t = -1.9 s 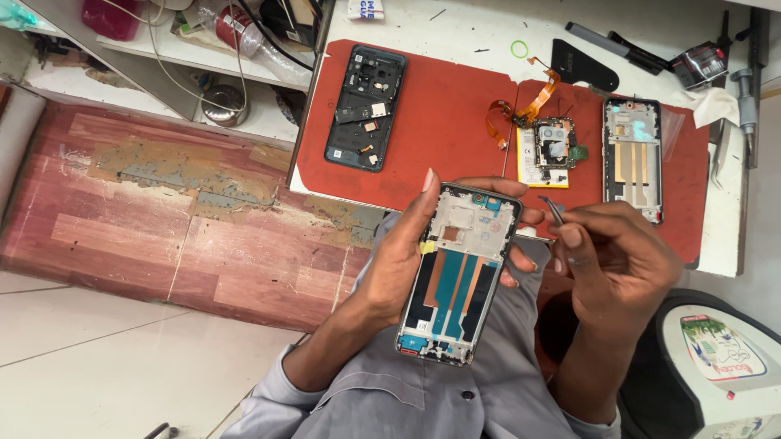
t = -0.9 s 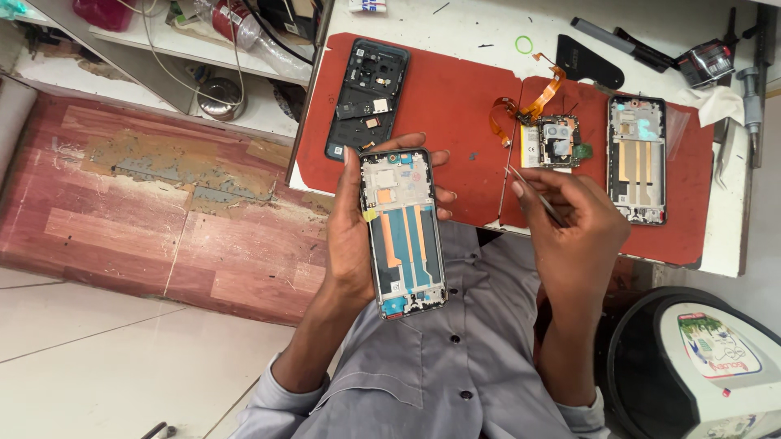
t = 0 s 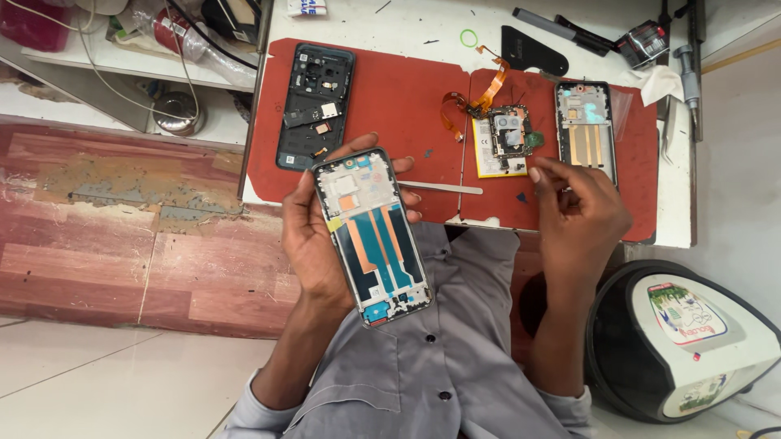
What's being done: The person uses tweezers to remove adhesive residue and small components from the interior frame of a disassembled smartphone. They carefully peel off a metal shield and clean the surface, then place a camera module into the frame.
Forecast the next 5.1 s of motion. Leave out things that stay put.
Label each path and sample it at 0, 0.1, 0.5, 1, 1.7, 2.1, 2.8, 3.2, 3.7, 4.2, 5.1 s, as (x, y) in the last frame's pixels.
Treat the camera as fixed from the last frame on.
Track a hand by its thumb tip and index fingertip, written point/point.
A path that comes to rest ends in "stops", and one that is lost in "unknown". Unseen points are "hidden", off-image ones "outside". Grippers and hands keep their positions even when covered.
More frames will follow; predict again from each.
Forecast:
phone mid-frame with blue film strips: (372, 237) (384, 241) (403, 250) (413, 255) (430, 257) (432, 259) (432, 264) (430, 267) (431, 272) (437, 274) (439, 265)
tiny gold-contact sensor component: hidden hidden hidden (515, 167) (451, 209) (450, 219) (446, 208) (445, 207) (444, 204) (443, 202) (438, 192)
left hand: (305, 175)/(369, 138) (321, 174)/(389, 142) (350, 176)/(420, 156) (369, 177)/(440, 164) (398, 200)/(461, 174) (410, 215)/(470, 179) (404, 206)/(466, 180) (408, 206)/(468, 181) (417, 212)/(469, 186) (407, 200)/(456, 176) (420, 208)/(455, 170)
right hand: (532, 170)/(541, 159) (528, 169)/(536, 158) (519, 168)/(531, 162) (518, 167)/(529, 161) (450, 210)/(470, 210) (448, 220)/(467, 226) (447, 208)/(466, 203) (445, 208)/(459, 198) (461, 210)/(471, 182) (469, 216)/(468, 179) (460, 213)/(454, 199)

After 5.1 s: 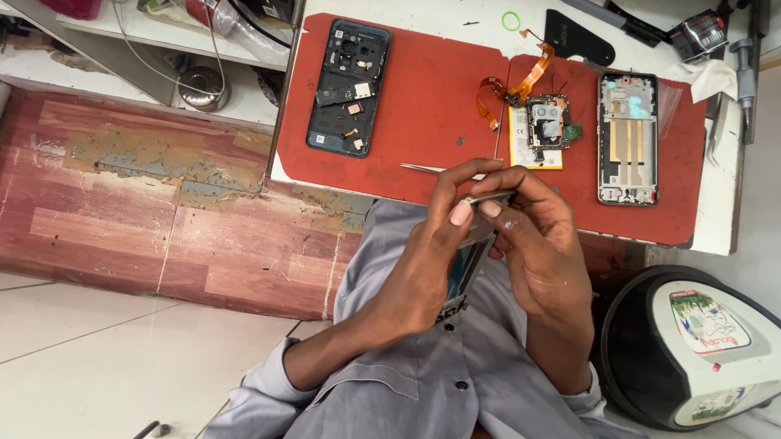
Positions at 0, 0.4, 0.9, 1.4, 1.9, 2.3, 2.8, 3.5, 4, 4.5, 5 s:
left hand: (457, 198)/(492, 163) (448, 173)/(485, 150) (468, 184)/(494, 173) (465, 177)/(488, 187) (467, 184)/(486, 191) (469, 183)/(486, 190) (471, 184)/(485, 193) (465, 180)/(482, 187) (465, 183)/(473, 199) (469, 180)/(474, 195) (465, 176)/(472, 193)
right hand: (492, 207)/(486, 193) (489, 207)/(480, 167) (490, 215)/(491, 170) (488, 215)/(493, 170) (489, 218)/(492, 172) (487, 218)/(490, 172) (487, 216)/(491, 173) (485, 214)/(490, 169) (483, 213)/(490, 163) stops

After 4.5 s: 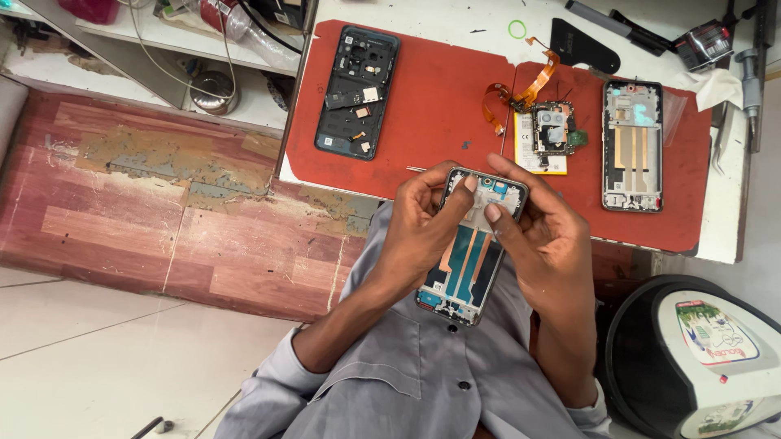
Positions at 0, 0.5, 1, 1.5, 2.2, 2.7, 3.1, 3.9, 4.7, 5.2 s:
phone mid-frame with blue film strips: (470, 246) (471, 243) (466, 244) (461, 246) (446, 232) (447, 244) (450, 252) (444, 250) stops
silver metal tweezers: (419, 169) (419, 169) (419, 169) (419, 169) (419, 169) hidden hidden (502, 214) (495, 210) (490, 208)
left hand: (474, 179)/(479, 195) (470, 176)/(477, 193) (470, 177)/(475, 193) (462, 180)/(473, 188) (451, 176)/(436, 131) (426, 164)/(460, 140) (451, 188)/(473, 147) (468, 197)/(476, 161) (465, 200)/(472, 168) (468, 204)/(472, 172)
right hand: (490, 211)/(498, 161) (488, 209)/(495, 162) (487, 207)/(493, 160) (486, 209)/(487, 164) (548, 182)/(554, 155) (476, 187)/(474, 161) (544, 185)/(554, 174) (515, 223)/(527, 210) (515, 213)/(520, 205) (502, 216)/(511, 202)

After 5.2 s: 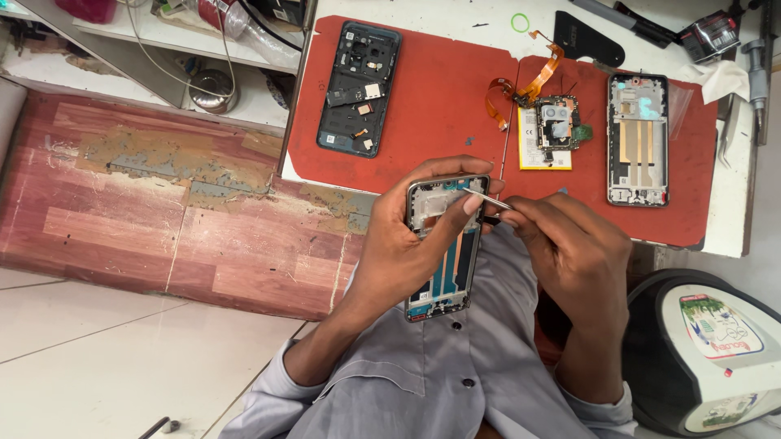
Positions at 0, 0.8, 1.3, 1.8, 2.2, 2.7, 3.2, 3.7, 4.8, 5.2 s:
phone mid-frame with blue film strips: (445, 248) (442, 247) (440, 249) (443, 252) (444, 252) (446, 255) (434, 244) (432, 239) (459, 245) (460, 246)
silver metal tweezers: (497, 202) (513, 216) (488, 220) (476, 226) (501, 212) (503, 215) (486, 157) (492, 161) (434, 163) (434, 163)
small blue film scrap: hidden hidden hidden hidden hidden (498, 188) (486, 164) (476, 143) stops
small black camera module: (548, 156) (548, 156) (548, 156) (548, 156) (548, 156) (548, 156) (548, 156) (548, 156) (545, 180) (516, 189)
left hand: (474, 198)/(479, 166) (474, 199)/(479, 171) (465, 212)/(480, 170) (462, 233)/(481, 172) (465, 221)/(484, 173) (473, 214)/(485, 170) (450, 197)/(455, 151) (445, 187)/(451, 144) (503, 208)/(501, 166) (502, 218)/(509, 173)
right hand: (508, 211)/(517, 197) (509, 218)/(522, 192) (474, 206)/(487, 186) (471, 197)/(489, 189) (481, 192)/(496, 184) (514, 184)/(517, 186) (479, 167)/(486, 148) (475, 174)/(469, 149) (558, 179)/(548, 179) (535, 195)/(524, 180)

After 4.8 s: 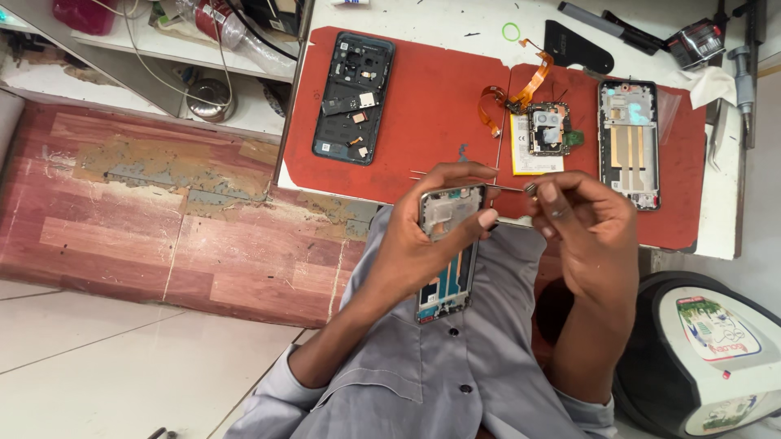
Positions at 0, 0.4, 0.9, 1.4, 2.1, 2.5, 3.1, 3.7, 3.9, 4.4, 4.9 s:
small black camera module: (532, 189) (503, 198) (478, 199) (475, 199) (472, 199) (472, 201) (466, 201) (461, 200) (468, 202) stops
left hand: (491, 218)/(489, 176) (491, 226)/(496, 182) (467, 232)/(485, 171) (461, 236)/(482, 174) (475, 229)/(487, 166) (449, 198)/(475, 155) (454, 208)/(474, 159) (440, 195)/(462, 154) (449, 200)/(466, 156) (457, 200)/(465, 151) (459, 201)/(464, 154)
right hand: (546, 187)/(537, 187) (523, 203)/(513, 189) (487, 209)/(488, 188) (486, 207)/(492, 188) (513, 198)/(494, 184) (488, 210)/(486, 183) (484, 209)/(481, 195) (511, 200)/(477, 185) (498, 205)/(483, 187) (484, 205)/(481, 186) (486, 214)/(475, 190)

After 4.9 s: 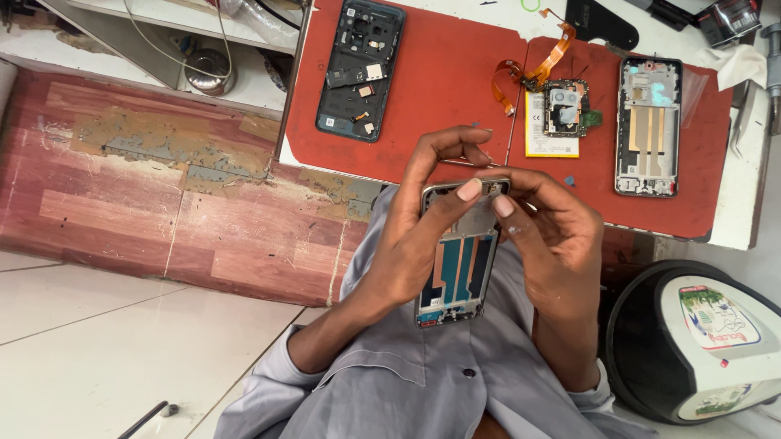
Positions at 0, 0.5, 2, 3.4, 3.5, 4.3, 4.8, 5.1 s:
phone mid-frame with blue film strips: (461, 252) (463, 254) (457, 257) (461, 254) (462, 256) (408, 235) (429, 201) (459, 227)
small black camera module: (488, 189) hidden hidden hidden hidden hidden hidden (458, 136)
left hand: (474, 186)/(481, 135) (481, 200)/(486, 148) (492, 200)/(466, 141) (482, 204)/(470, 159) (493, 199)/(468, 162) (406, 154)/(356, 117) (332, 134)/(373, 112) (376, 125)/(452, 118)
right hand: (501, 200)/(490, 174) (504, 200)/(497, 197) (502, 203)/(498, 182) (510, 203)/(505, 186) (513, 205)/(507, 189) (553, 179)/(540, 168) (488, 159)/(483, 145) (543, 152)/(547, 145)

